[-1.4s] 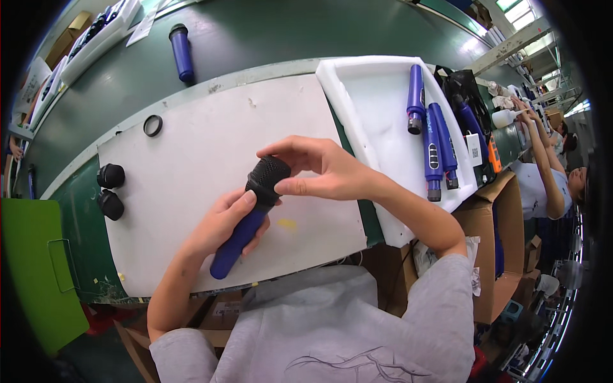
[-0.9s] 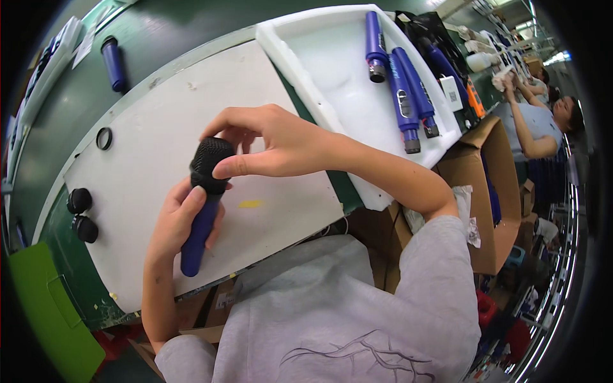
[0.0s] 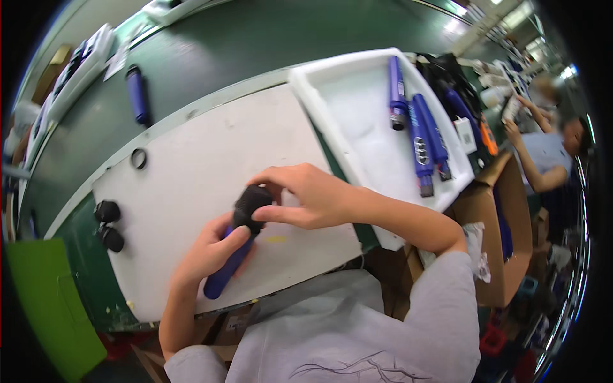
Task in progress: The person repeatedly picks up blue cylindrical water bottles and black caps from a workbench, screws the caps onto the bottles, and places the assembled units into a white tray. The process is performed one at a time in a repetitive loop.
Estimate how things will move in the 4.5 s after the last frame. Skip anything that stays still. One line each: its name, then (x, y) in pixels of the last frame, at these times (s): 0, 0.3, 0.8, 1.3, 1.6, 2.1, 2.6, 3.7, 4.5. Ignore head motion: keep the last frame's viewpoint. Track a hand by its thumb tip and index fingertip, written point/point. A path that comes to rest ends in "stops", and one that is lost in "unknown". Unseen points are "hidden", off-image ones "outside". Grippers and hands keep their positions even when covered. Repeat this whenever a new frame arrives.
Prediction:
blue cylindrical microphone body: (230, 260) (232, 261) (237, 247) (237, 245) (231, 251) (228, 257) (224, 258) stops
black mesh microphone cap: (252, 207) (267, 203) (264, 180) (262, 177) (257, 184) (262, 191) (261, 193) (261, 203) (258, 207)
left hand: (249, 229)/(258, 228) (263, 227)/(267, 232) (252, 220)/(264, 227) (251, 212)/(268, 224) (244, 211)/(262, 225) (252, 222)/(267, 228) (253, 229)/(256, 232) (257, 236)/(261, 230) (258, 243)/(252, 229)
right hand: (264, 218)/(253, 191) (272, 207)/(269, 184) (268, 189)/(256, 156) (271, 189)/(255, 152) (264, 192)/(248, 162) (276, 199)/(252, 168) (278, 200)/(254, 166) (278, 207)/(253, 178) (273, 212)/(255, 181)

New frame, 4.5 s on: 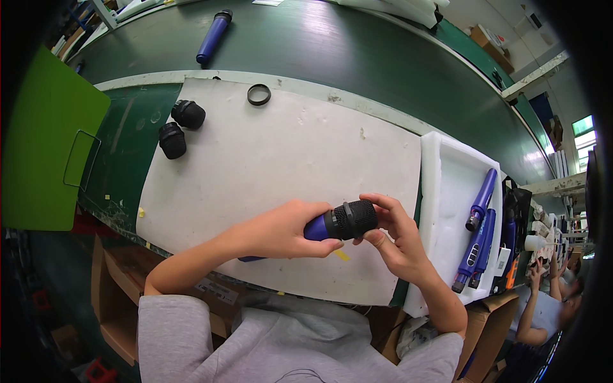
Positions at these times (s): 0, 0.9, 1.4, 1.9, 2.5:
right hand: (363, 232)/(364, 198) (359, 231)/(364, 199) (364, 235)/(368, 197) (358, 232)/(362, 199) (354, 234)/(361, 212)

